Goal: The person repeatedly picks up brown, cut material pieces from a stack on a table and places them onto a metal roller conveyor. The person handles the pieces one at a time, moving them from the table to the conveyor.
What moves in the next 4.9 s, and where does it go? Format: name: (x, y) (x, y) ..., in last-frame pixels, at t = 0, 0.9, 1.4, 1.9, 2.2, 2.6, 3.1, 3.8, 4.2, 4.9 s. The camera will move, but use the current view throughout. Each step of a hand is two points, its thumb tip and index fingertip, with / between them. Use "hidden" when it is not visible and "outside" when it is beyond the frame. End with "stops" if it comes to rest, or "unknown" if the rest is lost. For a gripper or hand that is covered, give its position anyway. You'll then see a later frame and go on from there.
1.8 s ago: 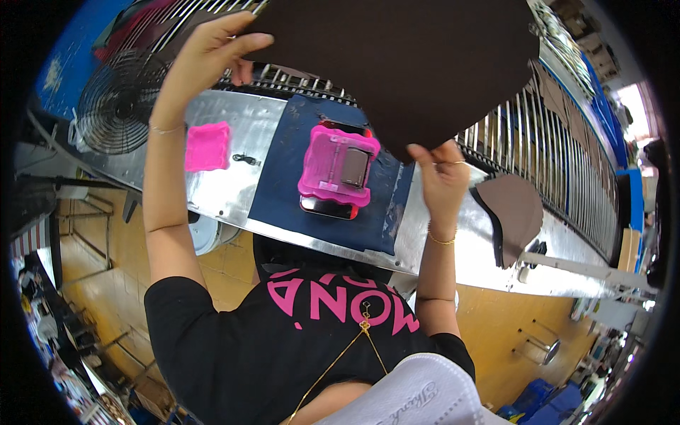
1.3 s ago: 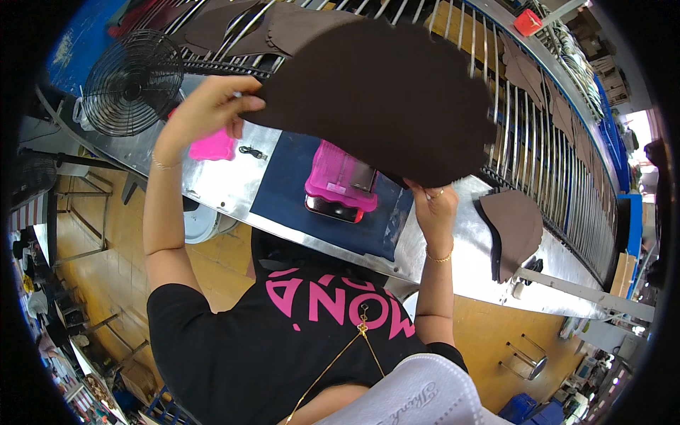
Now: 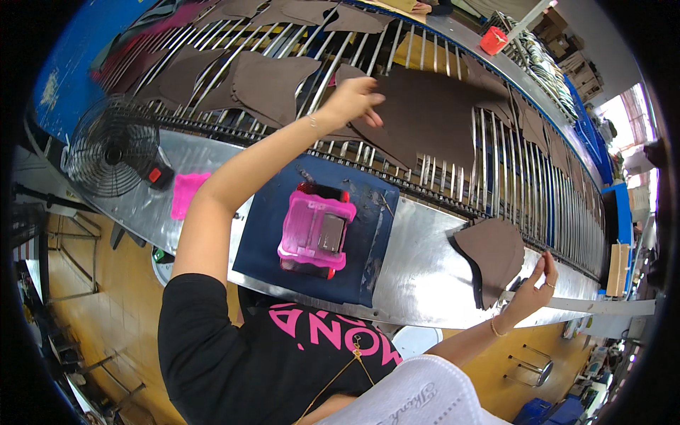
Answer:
brown cut material piece: (425, 115) (374, 115) stops
brown cut material piece: (493, 255) (493, 255) (494, 249) (443, 145) (336, 119) (339, 142) (427, 253) (463, 149) (437, 153) (437, 153)
left hand: (382, 97)/(378, 86) (305, 56)/(313, 71) (275, 87)/(284, 83) (323, 139)/(328, 116) (184, 128)/(189, 113) (202, 170)/(207, 160) (319, 218)/(327, 212) (293, 184)/(298, 165) (250, 177)/(254, 152) (262, 181)/(269, 154)
right hand: (542, 259)/(547, 252) (490, 292)/(496, 296) (490, 280)/(499, 286) (474, 231)/(478, 218) (349, 216)/(359, 202) (363, 229)/(368, 226) (437, 277)/(443, 270) (492, 188)/(497, 184) (494, 227)/(506, 230) (497, 281)/(505, 287)

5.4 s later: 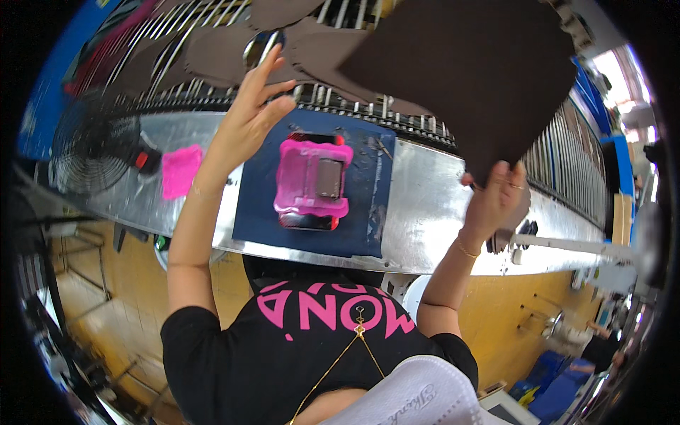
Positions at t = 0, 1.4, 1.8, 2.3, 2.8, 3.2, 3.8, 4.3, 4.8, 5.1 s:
brown cut material piece: (473, 69) (462, 214) (463, 105) (411, 76) (402, 76) stops
brown cut material piece: (517, 210) (517, 210) (517, 210) (517, 210) (517, 210) (525, 194) (539, 130) (315, 72) (332, 175) (424, 209)
left hand: (292, 97)/(286, 57) (369, 184)/(367, 175) (317, 99)/(314, 75) (236, 116)/(231, 93) (249, 105)/(247, 82) (245, 117)/(242, 92) (280, 117)/(275, 84) (146, 123)/(151, 117) (242, 155)/(243, 153) (324, 166)/(326, 157)
right hand: (504, 164)/(502, 154) (479, 251)/(486, 238) (489, 142)/(494, 141) (444, 96)/(449, 101) (501, 230)/(509, 238) (501, 222)/(511, 235) (535, 193)/(536, 185) (345, 164)/(343, 148) (397, 197)/(389, 184) (452, 233)/(454, 227)

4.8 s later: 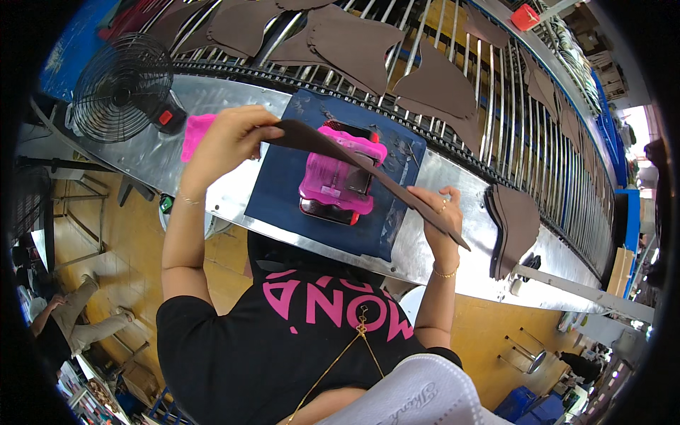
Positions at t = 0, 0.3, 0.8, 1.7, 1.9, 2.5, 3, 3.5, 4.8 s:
brown cut material piece: (367, 170) (445, 221) (514, 189) (449, 73) stops
brown cut material piece: (516, 223) (516, 223) (516, 223) (516, 223) (516, 223) (532, 207) (398, 53) (354, 100) (466, 94)
left hand: (276, 132)/(277, 130) (357, 160)/(361, 152) (494, 101)/(506, 96) (246, 87)/(238, 58) (264, 82)/(260, 52) (286, 95)/(283, 57) (261, 67)/(263, 59) (224, 116)/(228, 112) (435, 82)/(434, 74)
right hand: (420, 204)/(414, 190) (463, 250)/(466, 245) (536, 238)/(535, 236) (448, 115)/(441, 120) (511, 216)/(519, 222) (528, 242)/(532, 240) (415, 156)/(419, 149) (397, 175)/(397, 176) (504, 265)/(512, 269)

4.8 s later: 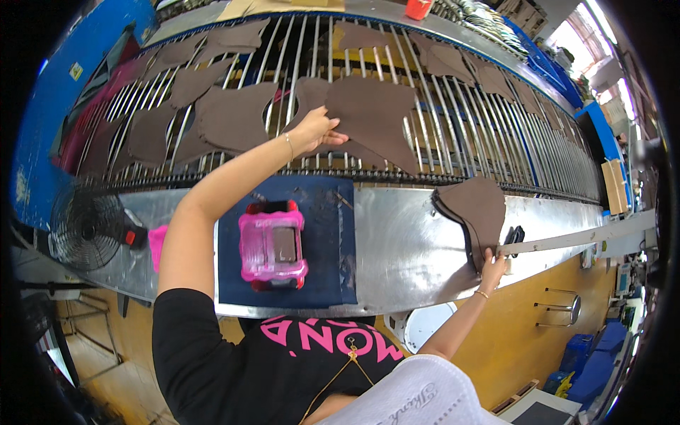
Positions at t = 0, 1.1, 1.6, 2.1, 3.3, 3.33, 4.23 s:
brown cut material piece: (372, 117) hidden hidden (322, 121) stops
brown cut material piece: (475, 210) (335, 130) (196, 187) (322, 238) (283, 72) (278, 70) (253, 80)
left hand: (339, 120)/(338, 111) (272, 158)/(276, 148) (135, 211)/(134, 199) (239, 231)/(241, 225) (253, 95)/(248, 93) (250, 95)/(245, 92) (229, 113)/(223, 104)
right hand: (487, 251)/(497, 251) (412, 196)/(411, 188) (283, 234)/(289, 231) (377, 250)/(372, 243) (487, 246)/(500, 247) (484, 244)/(498, 246) (475, 238)/(488, 247)

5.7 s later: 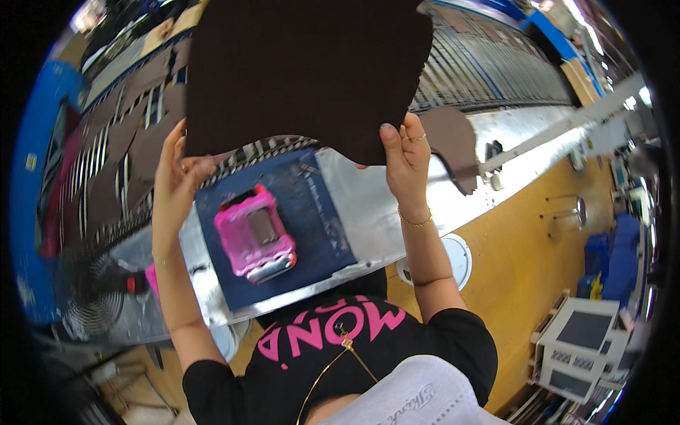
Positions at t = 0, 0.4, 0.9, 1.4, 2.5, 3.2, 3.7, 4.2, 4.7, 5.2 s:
brown cut material piece: (308, 69) (200, 148) (237, 222) (398, 170) (358, 74) (346, 83) stops
brown cut material piece: (450, 140) (450, 140) (450, 140) (450, 140) (450, 140) (445, 138) (439, 102) (218, 139) (210, 173) (329, 179)
left hand: (194, 152)/(188, 129) (101, 233)/(100, 224) (169, 252)/(168, 248) (297, 209)/(294, 188) (341, 88)/(343, 82) (265, 114)/(270, 115) (225, 140)/(230, 128) (121, 222)/(123, 202) (146, 258)/(146, 250) (230, 225)/(231, 218)
right hand: (384, 122)/(380, 111) (256, 203)/(253, 191) (314, 204)/(297, 201) (450, 183)/(448, 178) (468, 175)/(480, 175) (472, 181)/(491, 173) (472, 153)/(476, 148) (274, 197)/(286, 189) (284, 206)/(281, 203) (382, 198)/(382, 193)

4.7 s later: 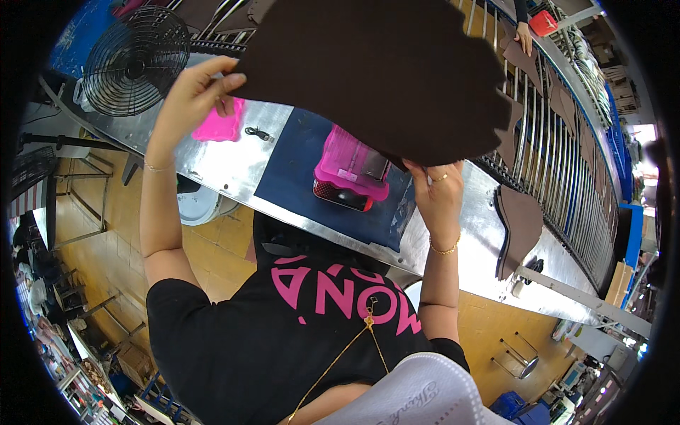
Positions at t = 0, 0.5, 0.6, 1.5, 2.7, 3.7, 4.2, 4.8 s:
brown cut material piece: (377, 74) (467, 182) (497, 205) (483, 114) (477, 107) stops
brown cut material piece: (520, 225) (520, 225) (520, 225) (520, 225) (581, 169) (383, 133) (476, 230) (522, 98)
left hand: (239, 80)/(244, 74) (355, 130)/(359, 126) (384, 156)/(385, 147) (289, 84)/(289, 61) (348, 90)/(355, 65) (282, 111)/(281, 111) (392, 174)/(394, 170) (351, 68)/(349, 33)
right hand: (409, 162)/(413, 158) (459, 225)/(463, 222) (488, 246)/(491, 244) (506, 150)/(508, 148) (553, 226)/(552, 220) (435, 192)/(428, 176) (488, 263)/(494, 255) (507, 136)/(515, 133)

